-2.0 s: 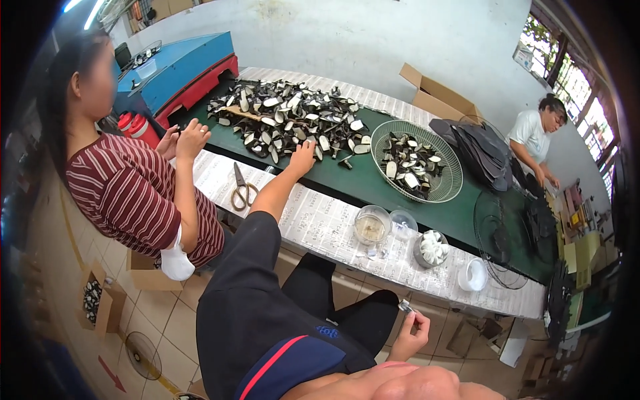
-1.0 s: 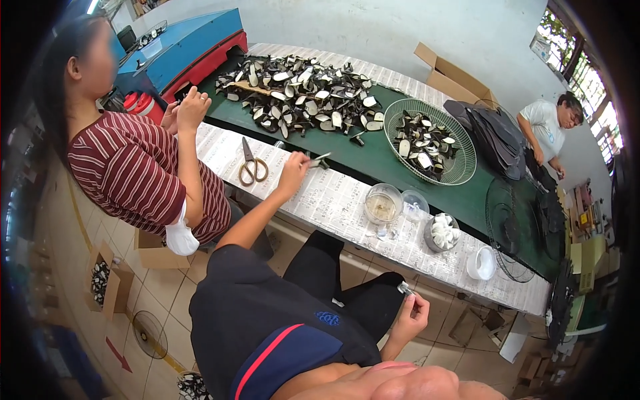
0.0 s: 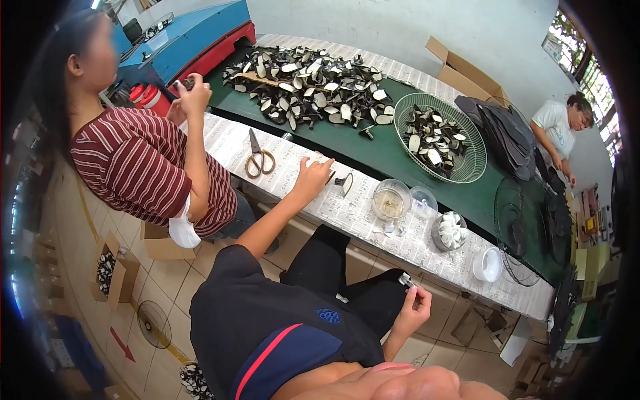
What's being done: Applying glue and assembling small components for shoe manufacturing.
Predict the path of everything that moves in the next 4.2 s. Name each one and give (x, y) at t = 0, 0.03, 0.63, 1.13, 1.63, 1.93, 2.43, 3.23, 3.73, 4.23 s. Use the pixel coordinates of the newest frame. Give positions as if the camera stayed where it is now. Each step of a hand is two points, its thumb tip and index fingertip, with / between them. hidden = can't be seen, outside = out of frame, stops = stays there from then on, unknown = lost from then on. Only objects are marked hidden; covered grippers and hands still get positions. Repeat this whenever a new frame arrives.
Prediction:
metal clip with white pad: (407, 281) (406, 280) (399, 274) (397, 274) (442, 269) (400, 251) (403, 265) (382, 260) (378, 260) (379, 253)
black and white shoe heel: (329, 177) (329, 174) (325, 180) (303, 185) (302, 203) (335, 213) (369, 233) (371, 253) (371, 247) (369, 248)
left hand: (327, 175)/(332, 162) (326, 174)/(331, 162) (320, 172)/(313, 158) (307, 183)/(295, 181) (297, 205)/(299, 201) (325, 217)/(329, 203) (356, 234)/(368, 224) (358, 257)/(365, 240) (357, 249)/(362, 235) (356, 251)/(362, 238)
right hand: (413, 288)/(414, 287) (413, 287)/(414, 286) (406, 281)/(407, 280) (405, 281)/(403, 281) (436, 267)/(436, 266) (410, 262)/(413, 258) (417, 275)/(417, 272) (385, 272)/(394, 265) (382, 273)/(391, 266) (383, 263)/(392, 258)

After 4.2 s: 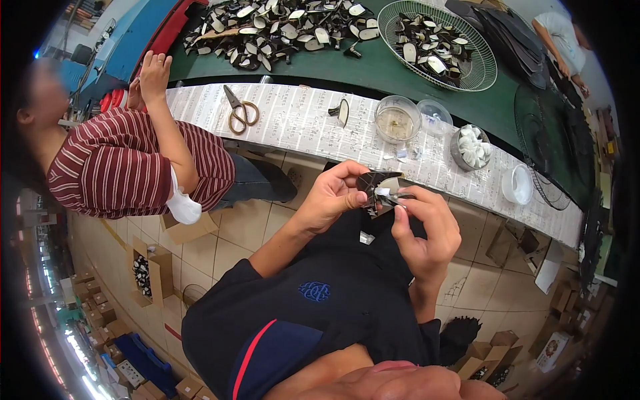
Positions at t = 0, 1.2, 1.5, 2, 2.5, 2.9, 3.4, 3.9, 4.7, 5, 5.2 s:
metal clip with white pad: (390, 196) (398, 211) (400, 202) (424, 200) (416, 204) (424, 203) (417, 211) (398, 211) (413, 205) (408, 200) (418, 197)
black and white shoe heel: (379, 187) (380, 202) (381, 202) (385, 202) (386, 207) (385, 208) (380, 198) (380, 196) (378, 189) stops
left hand: (363, 195)/(369, 175) (369, 210)/(365, 201) (371, 211)/(369, 198) (372, 206)/(368, 197) (371, 210)/(368, 201) (371, 212)/(367, 204) (365, 196)/(361, 197) (366, 197)/(363, 196) (362, 187)/(359, 189) (365, 186)/(363, 188) (366, 186)/(365, 188)
right hand: (398, 207)/(407, 201) (400, 226)/(415, 229) (401, 220)/(414, 223) (417, 217)/(429, 221) (412, 223)/(426, 223) (418, 219)/(430, 221) (418, 226)/(431, 227) (398, 227)/(411, 225) (413, 217)/(423, 218) (406, 214)/(417, 214) (417, 211)/(427, 212)

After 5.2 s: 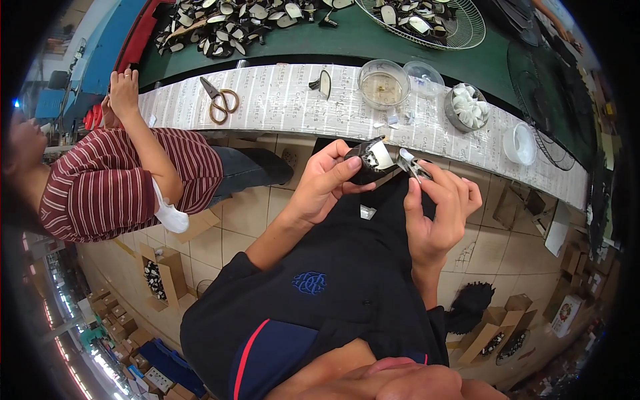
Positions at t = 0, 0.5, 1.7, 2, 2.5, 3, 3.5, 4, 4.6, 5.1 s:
metal clip with white pad: (412, 165) (416, 164) (396, 174) (447, 163) (477, 193) (417, 184) (417, 192) (423, 180) (405, 169) (359, 165)
black and white shoe heel: hidden hidden hidden hidden hidden (285, 12) outside (285, 65) (345, 141) (349, 166)
left hand: (353, 158)/(353, 161) (358, 158)/(357, 161) (361, 161)/(359, 165) (355, 151)/(354, 154) outside (283, 20)/(286, 14) outside (268, 53)/(280, 48) (338, 150)/(349, 130) (340, 178)/(357, 157)
right hand: (413, 180)/(424, 180) (417, 177)/(429, 179) (403, 188)/(414, 188) (452, 176)/(460, 178) (483, 206)/(485, 204) (426, 191)/(429, 191) (424, 197)/(429, 198) (427, 187)/(430, 188) (420, 180)/(424, 173) (366, 179)/(374, 170)

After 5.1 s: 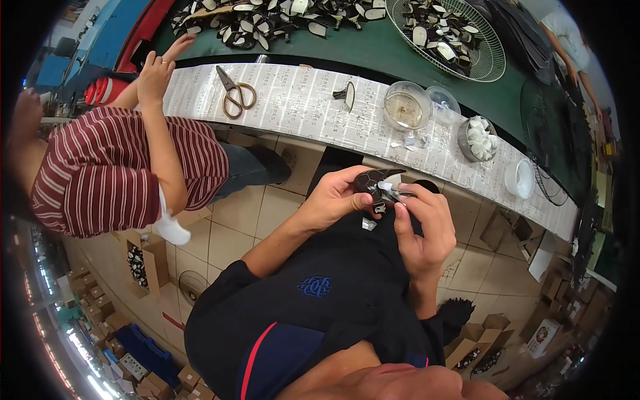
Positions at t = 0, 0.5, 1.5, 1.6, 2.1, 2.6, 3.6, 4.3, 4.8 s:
metal clip with white pad: (393, 191) (393, 195) (399, 188) (403, 185) (424, 185) (434, 196) (424, 194) (426, 190) (422, 188)
black and white shoe heel: (377, 187) (379, 185) (380, 191) (380, 190) (382, 190) (389, 198) stops
left hand: (370, 199)/(384, 179) (367, 195)/(382, 180) (374, 201)/(384, 187) (374, 199)/(385, 188) (373, 197)/(383, 186) (371, 199)/(385, 192) (381, 205)/(383, 198) unknown
right hand: (396, 204)/(408, 198) (401, 207)/(409, 199) (402, 207)/(416, 209) (403, 204)/(415, 207) (422, 202)/(431, 206) (433, 214)/(445, 216) (418, 210)/(429, 214) (419, 207)/(430, 210) (416, 205)/(426, 207)

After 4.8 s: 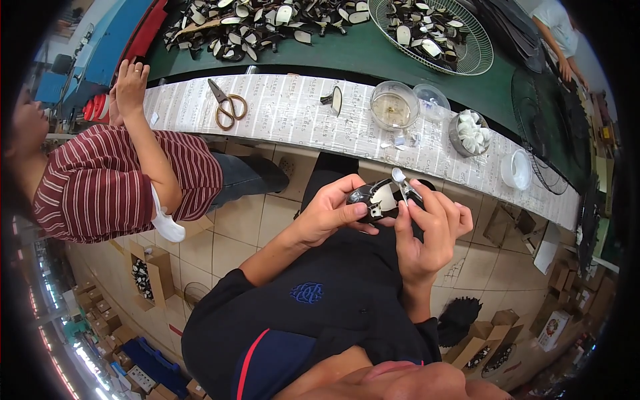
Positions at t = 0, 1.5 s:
metal clip with white pad: (405, 186) (411, 204)
left hand: (364, 203)/(368, 198) (360, 189)/(370, 192)
right hand: (401, 204)/(411, 205) (410, 218)/(422, 218)

